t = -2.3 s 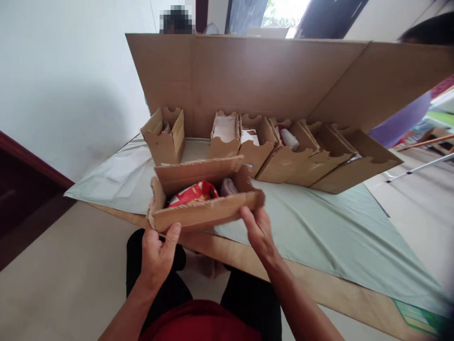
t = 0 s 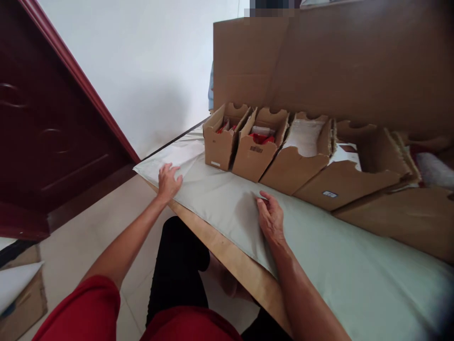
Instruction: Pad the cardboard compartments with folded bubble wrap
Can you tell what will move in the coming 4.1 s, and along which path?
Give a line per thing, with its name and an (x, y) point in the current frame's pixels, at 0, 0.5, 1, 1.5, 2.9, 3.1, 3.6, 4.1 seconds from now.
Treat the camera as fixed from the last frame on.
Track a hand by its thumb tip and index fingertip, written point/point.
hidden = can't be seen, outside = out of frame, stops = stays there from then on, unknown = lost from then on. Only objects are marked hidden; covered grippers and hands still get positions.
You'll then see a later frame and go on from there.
clear bubble wrap sheet: (170, 157) (156, 155) (205, 189) (287, 270) (281, 258) (284, 265) stops
left hand: (181, 177)/(182, 170) (148, 154)/(151, 153) (196, 205)/(192, 204) (347, 316)/(326, 311) (246, 267)/(237, 269) (220, 230)/(215, 231) (275, 268)/(281, 246) (223, 163)/(224, 146)
right hand: (258, 198)/(258, 193) (256, 198)/(256, 194) (253, 219)/(250, 209) (332, 314)/(310, 279) (304, 217)/(300, 214) (315, 242)/(311, 232) (291, 269)/(287, 248) (352, 300)/(345, 278)

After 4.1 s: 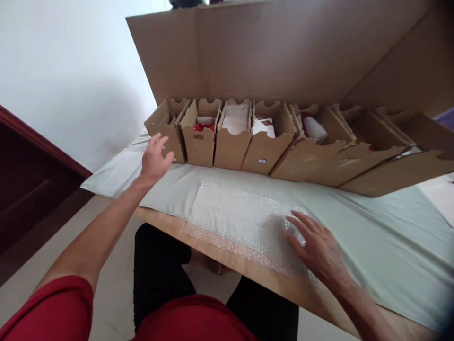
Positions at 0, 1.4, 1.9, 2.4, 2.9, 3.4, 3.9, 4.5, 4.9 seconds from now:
cardboard box with white label and snack packets: (169, 129) (146, 166) (175, 170) (251, 166) (256, 168) stops
clear bubble wrap sheet: (248, 227) (248, 227) (248, 227) (248, 227) (248, 227) (241, 233) (225, 231) (231, 238) (241, 250)
left hand: (172, 155)/(170, 139) (144, 192)/(125, 176) (163, 197)/(158, 191) (220, 184)/(216, 164) (205, 198)/(201, 194) (206, 202)/(200, 206) (183, 214)/(179, 204) (187, 249)/(201, 241) (193, 242)/(188, 251)
right hand: (285, 231)/(281, 218) (181, 149)/(174, 140) (216, 177)/(209, 175) (290, 192)/(285, 186) (308, 225)/(310, 215) (298, 222)/(295, 213) (290, 263)/(286, 250) (283, 294)/(277, 286) (314, 319)/(310, 296)

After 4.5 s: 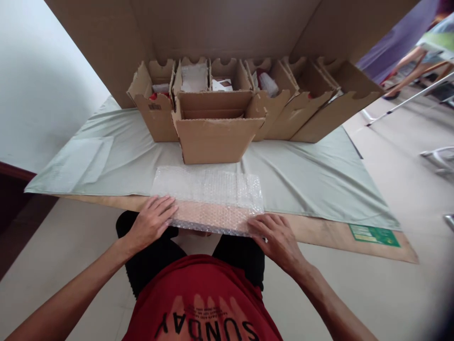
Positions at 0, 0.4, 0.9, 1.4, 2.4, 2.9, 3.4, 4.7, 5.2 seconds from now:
clear bubble wrap sheet: (209, 201) (218, 208) (212, 206) (213, 207) (215, 207) (216, 207) (218, 207) (171, 187) (170, 176)
left hand: (170, 219)/(181, 209) (172, 211)/(169, 219) (161, 201)/(163, 186) (164, 198)/(163, 184) (204, 222)/(208, 204) (180, 215)/(186, 205) (165, 203)/(174, 201) (163, 209)/(173, 202) (159, 195)/(162, 194)
right hand: (252, 229)/(248, 225) (271, 236)/(269, 223) (268, 216)/(266, 219) (265, 213)/(269, 221) (227, 228)/(227, 209) (265, 232)/(254, 221) (269, 230)/(261, 228) (204, 232)/(203, 190) (180, 188)/(181, 188)

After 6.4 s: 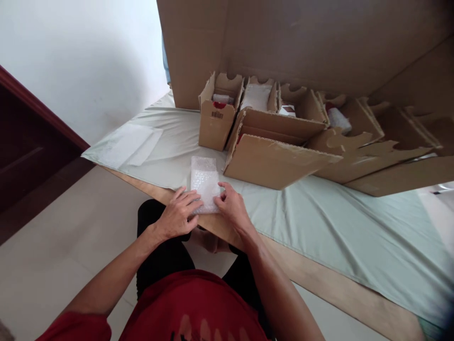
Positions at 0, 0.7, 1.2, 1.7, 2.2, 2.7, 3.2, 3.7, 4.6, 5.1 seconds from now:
cardboard box with white label and snack packets: (275, 149) (275, 149) (275, 149) (275, 149) (275, 149) (275, 149) (275, 149) (284, 158) (286, 160) (286, 163)
clear bubble wrap sheet: (205, 185) (210, 188) (210, 191) (210, 185) (207, 207) (226, 221) (293, 212) (277, 189) (253, 156) (259, 145)
left hand: (195, 212)/(205, 204) (199, 209)/(204, 211) (200, 199)/(200, 194) (200, 192)/(200, 182) (202, 212)/(201, 197) (225, 220)/(227, 206) (269, 180)/(281, 156) (257, 169)/(264, 171) (252, 176)/(262, 176) (251, 177)/(261, 177)
right hand: (217, 197)/(217, 183) (219, 215)/(214, 200) (222, 200)/(220, 195) (212, 209)/(206, 197) (215, 209)/(207, 208) (231, 225)/(228, 205) (303, 214)/(298, 203) unknown

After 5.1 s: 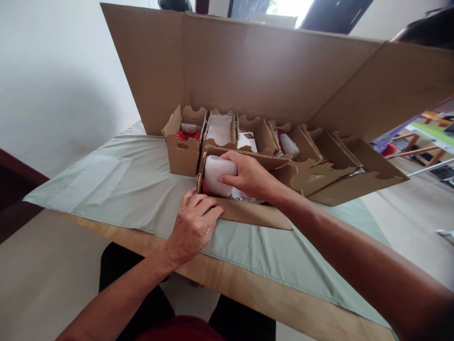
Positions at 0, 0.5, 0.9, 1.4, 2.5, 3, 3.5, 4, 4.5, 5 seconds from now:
cardboard box with white label and snack packets: (247, 189) (244, 185) (244, 184) (237, 182) (222, 205) (237, 220) (251, 219) (106, 189) (124, 165) (145, 138)
clear bubble wrap sheet: (219, 176) (211, 180) (208, 185) hidden hidden hidden hidden hidden hidden hidden
left hand: (212, 211)/(223, 210) (212, 209)/(223, 209) (212, 207)/(223, 207) (215, 193)/(223, 191) (187, 222)/(183, 210) (188, 234)/(187, 218) (196, 241)/(190, 213) (94, 219)/(77, 205) (137, 197)/(93, 181) (159, 163)/(122, 148)
right hand: (219, 180)/(215, 167) (217, 183)/(213, 178) (218, 187)/(215, 188) (224, 178)/(220, 178) (252, 229)/(252, 218) (264, 244)/(265, 235) (274, 254)/(277, 245) (151, 179)/(153, 151) (176, 201)/(172, 187) (175, 202)/(171, 196)

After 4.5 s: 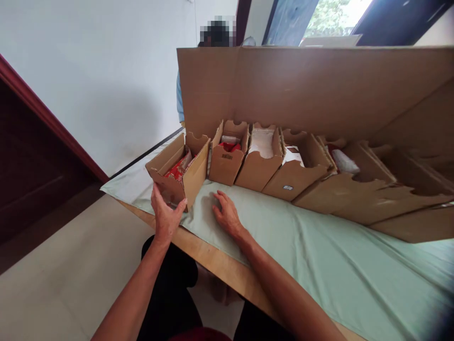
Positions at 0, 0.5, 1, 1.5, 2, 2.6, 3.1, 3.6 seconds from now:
cardboard box with white label and snack packets: (180, 170) (194, 149) stops
left hand: (185, 199)/(155, 181) (202, 171)/(175, 156) (196, 186)/(178, 170) (160, 193)/(155, 185) (145, 190)/(143, 184) (198, 223)/(199, 210) stops
right hand: (214, 208)/(211, 194) (214, 209)/(209, 203) (214, 209)/(209, 204) (213, 207)/(209, 203) (214, 207)/(209, 203) (257, 272)/(252, 253) (278, 319)/(273, 293) (277, 316)/(272, 292)

